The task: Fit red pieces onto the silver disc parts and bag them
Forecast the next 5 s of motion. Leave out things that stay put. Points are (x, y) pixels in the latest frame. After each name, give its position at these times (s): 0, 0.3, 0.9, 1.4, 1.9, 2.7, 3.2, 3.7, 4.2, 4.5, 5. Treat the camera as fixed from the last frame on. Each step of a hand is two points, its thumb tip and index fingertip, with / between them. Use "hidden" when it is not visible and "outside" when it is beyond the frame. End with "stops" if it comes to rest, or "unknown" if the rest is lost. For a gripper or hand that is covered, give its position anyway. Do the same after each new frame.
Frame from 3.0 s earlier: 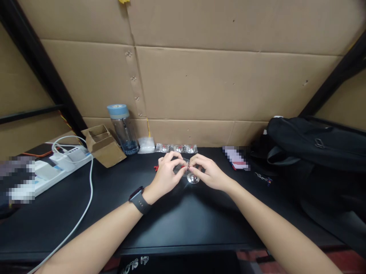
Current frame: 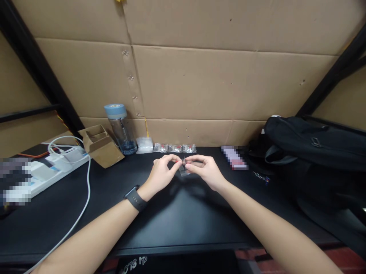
silver disc with red piece: (184, 163) (184, 163) (185, 164) (200, 159) (207, 164) (199, 172) (193, 174) (186, 168) (187, 168) (187, 168) (187, 172)
silver disc with red piece: (185, 163) (185, 163) (186, 164) (201, 159) (208, 164) (201, 171) (193, 173) (187, 167) (187, 167) (188, 168) (188, 171)
small clear plastic bag: (185, 171) (185, 171) (185, 171) (189, 163) (189, 166) (188, 166) (187, 165) (190, 173) (188, 174) (187, 168) (187, 172)
left hand: (181, 163)/(182, 164) (182, 162)/(183, 164) (183, 167)/(184, 168) (186, 179)/(189, 171) (186, 178)/(189, 173) (189, 185)/(195, 182) (188, 187)/(195, 183) (179, 185)/(190, 187) (180, 174)/(182, 172) (179, 169)/(180, 171) (181, 173)/(184, 170)
right hand: (187, 167)/(185, 160) (187, 165)/(186, 157) (187, 168)/(185, 160) (197, 164)/(198, 159) (198, 176)/(198, 169) (195, 182)/(199, 175) (197, 177)/(197, 172) (191, 169)/(192, 163) (192, 179)/(190, 171) (193, 171)/(193, 171) (196, 170)/(187, 167)

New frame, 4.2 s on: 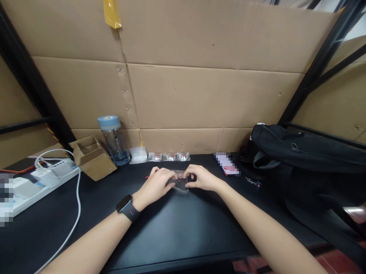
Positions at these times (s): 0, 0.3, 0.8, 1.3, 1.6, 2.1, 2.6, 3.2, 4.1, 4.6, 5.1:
silver disc with red piece: (180, 177) (180, 176) (180, 180) (181, 177) (184, 168) (196, 155) stops
silver disc with red piece: (181, 176) (181, 176) (182, 180) (182, 176) (185, 167) (196, 155) stops
small clear plastic bag: (181, 183) (180, 176) (180, 180) (181, 178) (181, 170) (195, 155) stops
silver disc: hidden hidden hidden hidden hidden (205, 171) (204, 170) (203, 170) (193, 168) (181, 171) (179, 175)
small red piece: hidden hidden hidden hidden hidden hidden hidden hidden (167, 173) (176, 174) (176, 175)
left hand: (174, 183)/(176, 181) (173, 178)/(174, 180) (175, 181)/(178, 179) (175, 178)/(175, 180) (175, 175)/(175, 171) (154, 171)/(156, 171) (160, 178)/(159, 179) (161, 176)/(160, 179) (164, 173)/(164, 176) (177, 176)/(177, 175) (176, 174)/(176, 175)
right hand: (187, 187)/(184, 180) (187, 179)/(187, 180) (190, 178)/(181, 176) (184, 172)/(179, 174) (187, 172)/(186, 168) (198, 155)/(201, 151) (202, 172)/(197, 164) (203, 173)/(199, 168) (193, 176)/(189, 166) (181, 180)/(180, 166) (178, 184)/(178, 169)

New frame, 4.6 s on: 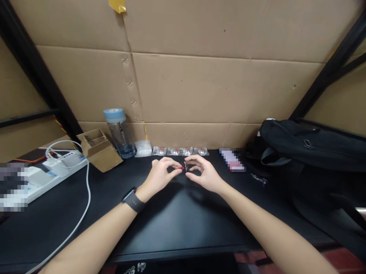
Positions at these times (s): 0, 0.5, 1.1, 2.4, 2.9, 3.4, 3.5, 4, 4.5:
silver disc: (186, 166) (183, 169) (184, 168) (188, 178) (192, 182) (193, 187) stops
silver disc: hidden hidden hidden hidden hidden (207, 166) (207, 166) (209, 167) (196, 163)
small red piece: (181, 168) (181, 169) (182, 169) (192, 177) (194, 181) (196, 185) stops
small red piece: hidden hidden hidden hidden hidden hidden hidden (168, 162) (176, 163)
left hand: (182, 170)/(182, 169) (181, 168)/(181, 170) (181, 169)/(183, 171) (179, 176)/(187, 175) (161, 167)/(162, 167) (163, 168)/(164, 170) (164, 167)/(164, 171) (165, 161)/(165, 166) (176, 164)/(178, 164)
right hand: (187, 175)/(186, 161) (184, 178)/(184, 163) (184, 179)/(187, 165) (192, 175)/(193, 177) (196, 179)/(196, 181) (210, 171)/(203, 163) (210, 171)/(204, 166) (212, 173)/(206, 167) (196, 171)/(191, 159)

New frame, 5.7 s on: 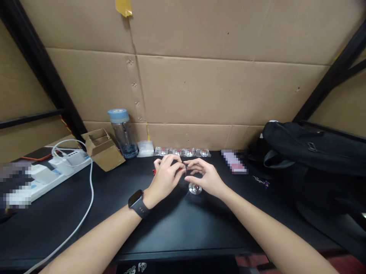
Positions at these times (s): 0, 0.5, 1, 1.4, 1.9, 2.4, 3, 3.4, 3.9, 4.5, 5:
silver disc: (186, 169) (186, 168) (187, 169) (189, 169) (187, 170) (187, 168) (187, 172) (188, 169) (195, 173) (198, 174) (194, 175)
small red piece: hidden hidden hidden hidden (184, 171) (183, 170) (184, 169) (185, 169) hidden hidden (195, 174)
left hand: (183, 169)/(184, 170) (184, 169)/(184, 170) (185, 171)/(185, 172) (187, 172)/(187, 173) (186, 171)/(187, 172) (184, 170)/(186, 170) (183, 171)/(186, 171) (184, 171)/(186, 171) (179, 173)/(184, 171) (161, 163)/(163, 164) (165, 169)/(166, 172)
right hand: (186, 181)/(188, 168) (188, 174)/(187, 168) (190, 173)/(188, 175) (190, 172)/(190, 175) (187, 181)/(189, 170) (187, 180)/(191, 170) (185, 179)/(190, 171) (189, 171)/(188, 175) (198, 172)/(199, 175) (202, 171)/(204, 174) (199, 168)/(198, 171)

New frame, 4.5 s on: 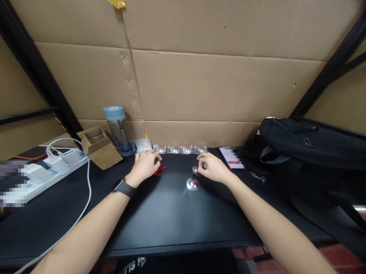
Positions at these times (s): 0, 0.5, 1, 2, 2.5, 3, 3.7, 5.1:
silver disc: (193, 184) (193, 184) (193, 184) (191, 186) (193, 184) (194, 181) (190, 163) (189, 164)
silver disc: (196, 170) (191, 172) (191, 172) (182, 173) (180, 175) (180, 174) (184, 167) (187, 164)
small red piece: (196, 182) (196, 182) (196, 182) (194, 182) (194, 182) (195, 178) hidden (192, 165)
small red piece: hidden (193, 171) (193, 171) hidden hidden hidden hidden (183, 164)
left hand: (159, 161)/(161, 161) (163, 166)/(164, 169) (166, 162)/(166, 164) (181, 173)/(186, 174) (180, 172)/(181, 176) (178, 169)/(177, 172) (180, 166)/(180, 170) (144, 154)/(146, 153)
right hand: (199, 167)/(202, 170) (197, 164)/(196, 167) (209, 170)/(203, 164) (193, 185)/(189, 187) (192, 185)/(187, 181) (195, 180)/(191, 179) (194, 163)/(194, 166) (191, 163)/(187, 157)

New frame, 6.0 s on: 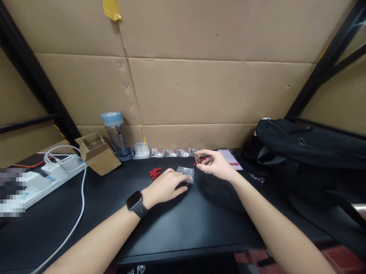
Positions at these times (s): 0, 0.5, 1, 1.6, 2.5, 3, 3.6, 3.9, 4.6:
silver disc: (200, 160) (206, 178) (201, 181) (197, 180) (191, 181) (185, 173) (184, 172) (184, 168) (186, 177)
silver disc: (198, 160) (205, 178) (200, 181) (196, 181) (190, 182) (185, 174) (184, 172) (184, 168) (186, 178)
small red piece: (204, 161) (205, 178) (200, 181) (196, 180) (190, 180) (186, 172) (186, 172) hidden hidden
left hand: (187, 188)/(192, 183) (184, 203)/(193, 190) (181, 207)/(193, 192) (181, 205)/(193, 188) (180, 206)/(194, 194) (178, 199)/(188, 193) (178, 175)/(177, 176) (177, 172)/(176, 166) (182, 184)/(183, 180)
right hand: (198, 166)/(195, 155) (205, 190)/(203, 183) (199, 192)/(200, 184) (193, 194)/(198, 184) (194, 184)/(197, 180) (188, 177)/(188, 171) (192, 173)/(192, 174) (193, 170)/(193, 173) (193, 181)/(185, 176)

